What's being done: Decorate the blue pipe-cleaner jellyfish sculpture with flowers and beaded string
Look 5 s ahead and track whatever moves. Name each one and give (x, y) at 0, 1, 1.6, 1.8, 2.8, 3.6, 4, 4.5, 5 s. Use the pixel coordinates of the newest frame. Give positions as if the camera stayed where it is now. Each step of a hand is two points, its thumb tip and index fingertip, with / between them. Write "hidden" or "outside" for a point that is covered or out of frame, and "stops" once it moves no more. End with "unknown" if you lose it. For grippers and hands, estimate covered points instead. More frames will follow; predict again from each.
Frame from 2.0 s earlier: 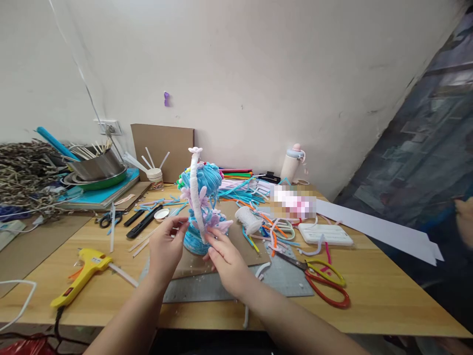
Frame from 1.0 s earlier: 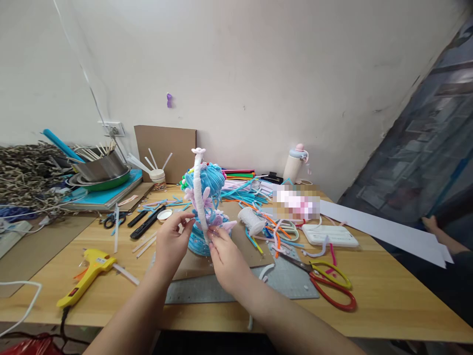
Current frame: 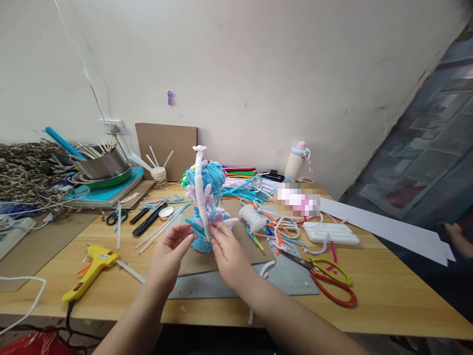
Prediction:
left hand: (190, 235)/(190, 228) (192, 217)/(192, 218) (191, 227)/(192, 228) (193, 222)/(195, 223) (192, 219)/(192, 219) (196, 211)/(198, 210) (194, 217)/(195, 215) (183, 222)/(183, 222) (163, 221)/(161, 222)
right hand: (213, 241)/(205, 226) (215, 238)/(206, 223) (214, 237)/(206, 223) (214, 238)/(205, 223) (217, 236)/(209, 221) (220, 232)/(212, 215) (222, 230)/(214, 213) (218, 227)/(210, 213) (220, 232)/(212, 218)

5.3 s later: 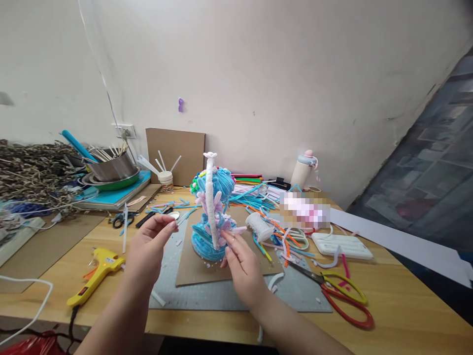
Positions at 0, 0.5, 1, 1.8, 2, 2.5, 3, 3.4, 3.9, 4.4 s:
white pearl bead string: (213, 263) (208, 259) (208, 253) (249, 250) (260, 235) (292, 217) (310, 189) (300, 162) (278, 166) (269, 173)
left hand: (176, 223)/(172, 222) (181, 211)/(174, 209) (187, 205)/(183, 204) (188, 215)/(189, 210) (205, 217)/(207, 210) (234, 213)/(235, 216) (245, 209)/(249, 213) (246, 168)/(246, 168) (191, 185)/(195, 175) (210, 208)/(212, 205)
right hand: (228, 248)/(219, 231) (227, 252)/(223, 229) (227, 250)/(218, 233) (300, 235)/(272, 238) (359, 223)/(322, 224) (402, 190)/(368, 187) (390, 161)/(361, 161) (348, 134)/(327, 140) (311, 140)/(299, 146) (294, 148)/(284, 154)

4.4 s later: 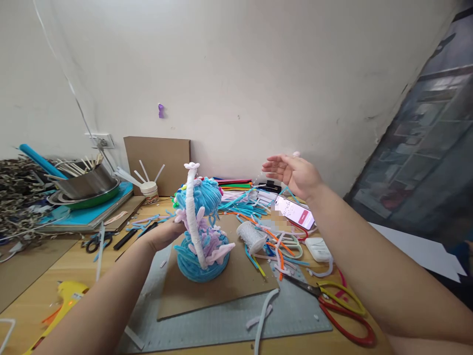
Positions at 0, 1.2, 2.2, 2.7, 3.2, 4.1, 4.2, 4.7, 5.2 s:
white pearl bead string: (256, 182) (236, 156) (231, 132) (263, 137) (252, 152) (215, 159) (218, 163) (208, 180) (197, 187)
left hand: (194, 225)/(197, 221) (190, 234)/(194, 231) (233, 143)/(228, 134) (236, 137)/(235, 140) (251, 139)/(245, 145) (194, 146)/(195, 148) (176, 157)/(177, 158) (185, 186)/(186, 187) (187, 191)/(188, 189)
right hand: (280, 155)/(270, 161) (263, 104)/(252, 117) (247, 83)/(238, 102) (294, 138)/(280, 137) (265, 145)/(256, 142) (222, 161)/(226, 180) (221, 166)/(227, 185) (208, 185)/(217, 195) (194, 192)/(210, 196)

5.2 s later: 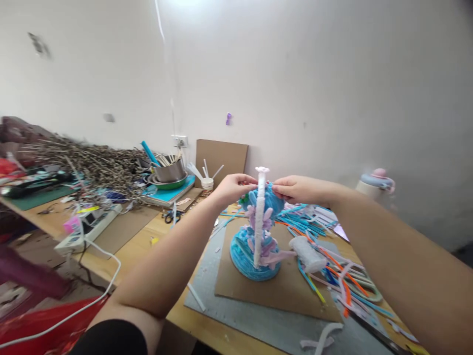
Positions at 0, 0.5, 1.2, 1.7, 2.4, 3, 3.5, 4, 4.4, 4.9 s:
white pearl bead string: (269, 185) (260, 182) (247, 178) (243, 179) (238, 167) (238, 168) (245, 156) (242, 150) (248, 151) (235, 150)
left hand: (260, 187)/(258, 186) (262, 187)/(258, 183) (242, 180)/(241, 177) (239, 171)/(236, 163) (231, 158)/(234, 152) (227, 137)/(229, 135) (239, 125)/(241, 123) (235, 123)/(241, 126) (236, 119)/(246, 129) (223, 137)/(231, 132)
right hand: (267, 190)/(282, 196) (262, 190)/(276, 197) (273, 191)/(265, 182) (275, 197)/(266, 187) (278, 199)/(274, 194) (262, 171)/(259, 168) (246, 160)/(244, 163) (246, 163)/(247, 166) (253, 152)/(255, 155) (255, 149)/(261, 153)

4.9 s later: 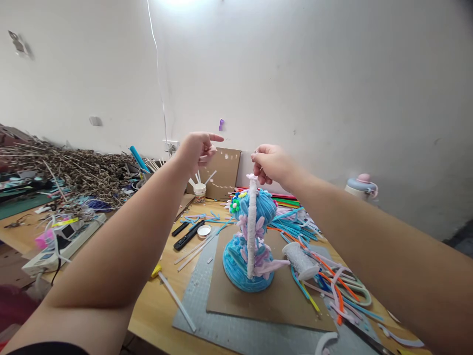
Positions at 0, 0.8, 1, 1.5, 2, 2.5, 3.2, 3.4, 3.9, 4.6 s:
white pearl bead string: (228, 158) (274, 146) (284, 147) (280, 155) (261, 169) (261, 177) (252, 178) (254, 175) (262, 174) (266, 176)
right hand: (248, 157)/(253, 161) (261, 140)/(253, 159) (265, 143)/(254, 160) (265, 156)/(255, 166) (252, 177)/(247, 170) (256, 172)/(246, 171) (255, 173)/(247, 173) (248, 175)/(245, 173) (251, 168)/(250, 173) (249, 168)/(248, 173)

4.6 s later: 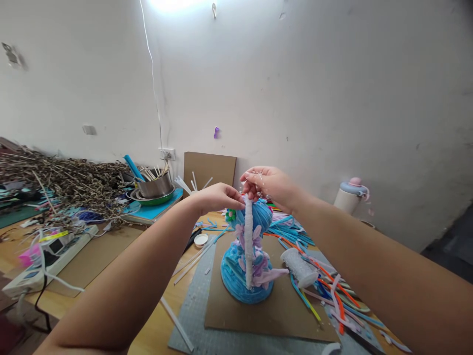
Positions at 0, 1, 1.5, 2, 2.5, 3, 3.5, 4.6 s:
white pearl bead string: (261, 183) (255, 185) (253, 184) (243, 189) (246, 189) (275, 188) (296, 196) (302, 211)
left hand: (244, 209)/(243, 209) (242, 210)/(242, 207) (239, 211)/(241, 209) (236, 212)/(238, 209) (235, 214)/(235, 208) (237, 214)/(236, 209) (255, 210)/(253, 207) (250, 203)/(247, 205)
right hand: (244, 177)/(243, 181) (241, 180)/(241, 184) (239, 178)/(241, 184) (236, 185)/(235, 191) (236, 187)/(236, 193) (252, 178)/(253, 186) (281, 181)/(276, 191) (298, 192)/(287, 200)

